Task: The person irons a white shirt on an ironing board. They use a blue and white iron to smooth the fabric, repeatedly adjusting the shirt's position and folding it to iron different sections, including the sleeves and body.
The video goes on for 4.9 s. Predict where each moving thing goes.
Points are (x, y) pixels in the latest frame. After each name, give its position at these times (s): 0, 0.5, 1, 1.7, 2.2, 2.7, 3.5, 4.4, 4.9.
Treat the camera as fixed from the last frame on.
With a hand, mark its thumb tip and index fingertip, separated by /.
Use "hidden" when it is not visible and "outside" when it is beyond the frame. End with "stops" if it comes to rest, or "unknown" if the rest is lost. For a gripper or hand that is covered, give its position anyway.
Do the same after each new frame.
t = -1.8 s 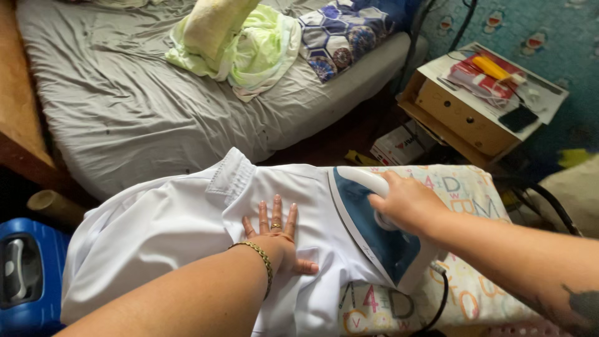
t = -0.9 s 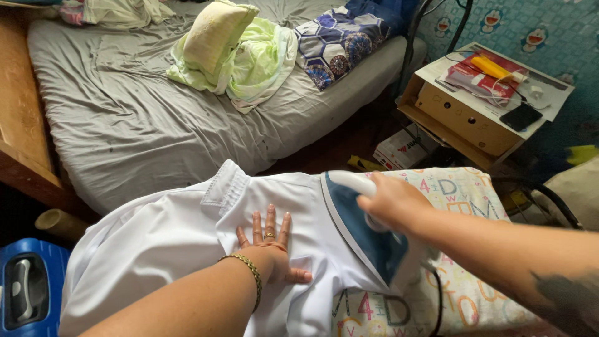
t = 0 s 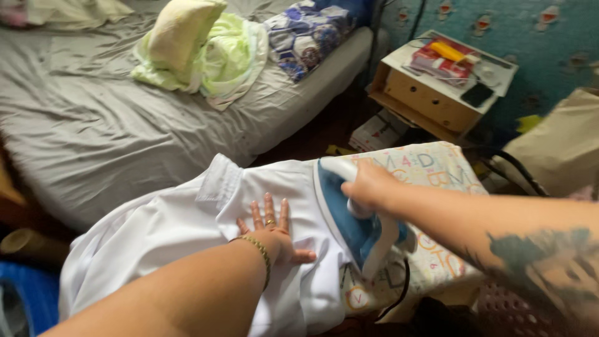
blue and white iron: (360, 215) (375, 244) (414, 214) (509, 206) (517, 194) (527, 176) stops
white button-up shirt: (211, 236) (217, 236) (228, 233) (257, 232) (272, 237) (253, 246) (162, 217) (191, 39) (218, 154)
left hand: (316, 260)/(284, 200) (316, 264)/(283, 202) (350, 256)/(347, 233) (343, 264)/(350, 260) (376, 236)/(372, 233) (256, 225)/(244, 241) (32, 56)/(59, 46) (37, 106)/(77, 101) (130, 156)/(176, 154)
right hand: (346, 189)/(358, 173) (369, 213)/(385, 203) (405, 185)/(419, 173) (496, 180)/(509, 176) (498, 171)/(509, 174) (397, 216)/(394, 226) (202, 293)/(214, 273) outside (258, 133)/(237, 131)

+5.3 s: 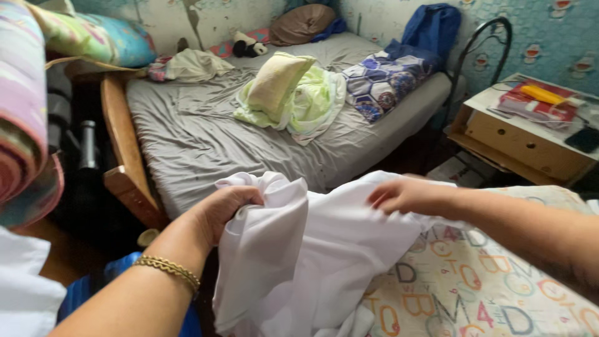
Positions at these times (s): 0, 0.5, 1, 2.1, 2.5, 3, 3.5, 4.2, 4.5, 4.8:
white button-up shirt: (304, 248) (308, 253) (316, 250) (368, 215) (325, 197) (374, 241) (412, 238) (396, 234) (394, 230) (369, 230)
left hand: (263, 200)/(273, 202) (261, 277)/(258, 274) (241, 227)/(227, 203) (324, 170)/(328, 165) (330, 116)/(335, 108) (440, 288)/(442, 280) (453, 213)/(457, 198) (484, 298)/(482, 288) (487, 295)/(492, 284) (420, 284)/(415, 257)
right hand: (386, 212)/(373, 204) (404, 173)/(417, 160) (409, 178)/(399, 174) (423, 146)/(422, 145) (424, 97)/(415, 94) (524, 233)/(512, 230) (527, 237)/(524, 222) (535, 270)/(534, 263) (518, 266)/(515, 257) (507, 227)/(506, 219)

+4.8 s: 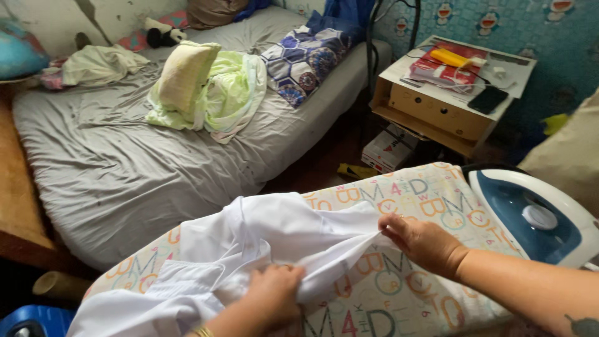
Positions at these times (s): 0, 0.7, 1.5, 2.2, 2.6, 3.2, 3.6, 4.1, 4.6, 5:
blue and white iron: (533, 220) (533, 220) (533, 220) (533, 220) (533, 220) (531, 212) (528, 212) (483, 216) stops
white button-up shirt: (243, 262) (137, 231) (263, 267) (289, 260) (291, 260) (283, 261) (277, 264) (274, 255) (275, 249) (274, 246)
left hand: (301, 315)/(301, 281) (48, 126)/(50, 118) (333, 259)/(336, 254) (334, 199)/(334, 199) (364, 225)/(366, 213) (415, 267)/(396, 229) (365, 251)/(361, 228) (402, 258)/(387, 211) (402, 258)/(388, 210) (399, 249)/(379, 200)
right hand: (388, 237)/(386, 229) (264, 144)/(260, 140) (395, 244)/(398, 224) (420, 228)/(428, 224) (430, 258)/(412, 250) (532, 195)/(529, 171) (513, 167)/(509, 167) (469, 175)/(472, 172) (472, 179)/(484, 178) (470, 181)/(482, 181)

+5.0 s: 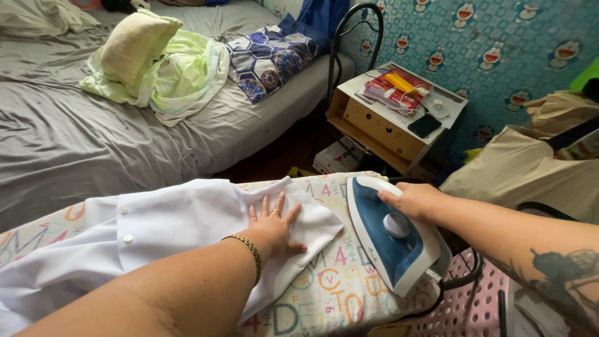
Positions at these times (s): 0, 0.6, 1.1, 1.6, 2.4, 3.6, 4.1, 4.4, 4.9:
blue and white iron: (393, 232) (391, 233) (393, 234) (354, 238) (325, 273) (281, 240) (286, 256) (275, 239) (279, 250)
white button-up shirt: (178, 239) (182, 232) (178, 243) (165, 250) (200, 264) (90, 270) (90, 276) (90, 281) (81, 284)
left hand: (306, 252)/(298, 204) (308, 253)/(300, 204) (290, 241)/(277, 202) (252, 206)/(255, 197) (239, 197)/(233, 194) (195, 297)/(193, 233) (201, 296)/(196, 232) (197, 296)/(193, 232) (195, 298)/(195, 233)
right hand: (380, 195)/(393, 197) (377, 195)/(391, 196) (380, 196)/(393, 196) (336, 202)/(339, 200) (292, 244)/(298, 231) (249, 199)/(260, 204) (249, 218)/(262, 219) (242, 196)/(257, 202) (245, 207)/(262, 216)

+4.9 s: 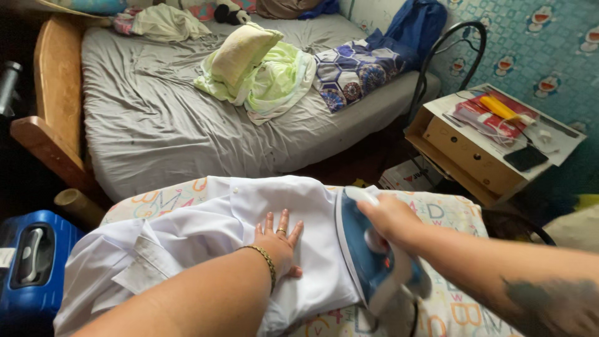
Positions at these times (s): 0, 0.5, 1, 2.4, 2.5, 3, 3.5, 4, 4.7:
blue and white iron: (376, 251) (382, 273) (388, 279) (373, 250) (385, 280) (369, 225) (383, 260) (385, 278) (402, 271)
left hand: (300, 277)/(301, 219) (298, 276)/(297, 220) (303, 266)/(299, 226) (300, 265)/(297, 225) (300, 266)/(297, 227) (299, 264)/(295, 224) (300, 260)/(296, 220) (298, 270)/(294, 230) (298, 265)/(294, 225)
right hand: (359, 203)/(369, 214) (363, 226)/(374, 234) (371, 232)/(381, 234) (357, 203)/(366, 208) (369, 237)/(379, 237) (352, 185)/(364, 203) (364, 216)/(373, 223) (369, 243)/(380, 249) (384, 236)/(392, 230)

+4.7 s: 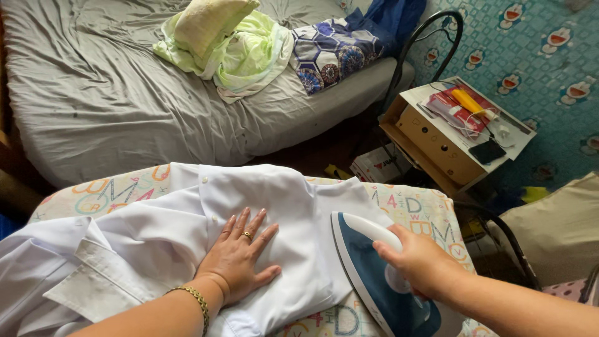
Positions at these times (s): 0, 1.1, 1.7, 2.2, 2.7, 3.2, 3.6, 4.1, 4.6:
blue and white iron: (388, 279) (406, 264) (412, 256) (374, 220) (365, 277) (364, 271) (359, 219) (370, 283) (369, 271)
right hand: (373, 242)/(379, 235) (390, 218)/(403, 223) (395, 213)/(400, 216) (357, 179)/(367, 187) (350, 236)/(359, 240) (347, 229)/(360, 235) (346, 174)/(355, 187) (353, 242)/(365, 249) (348, 228)/(359, 228)

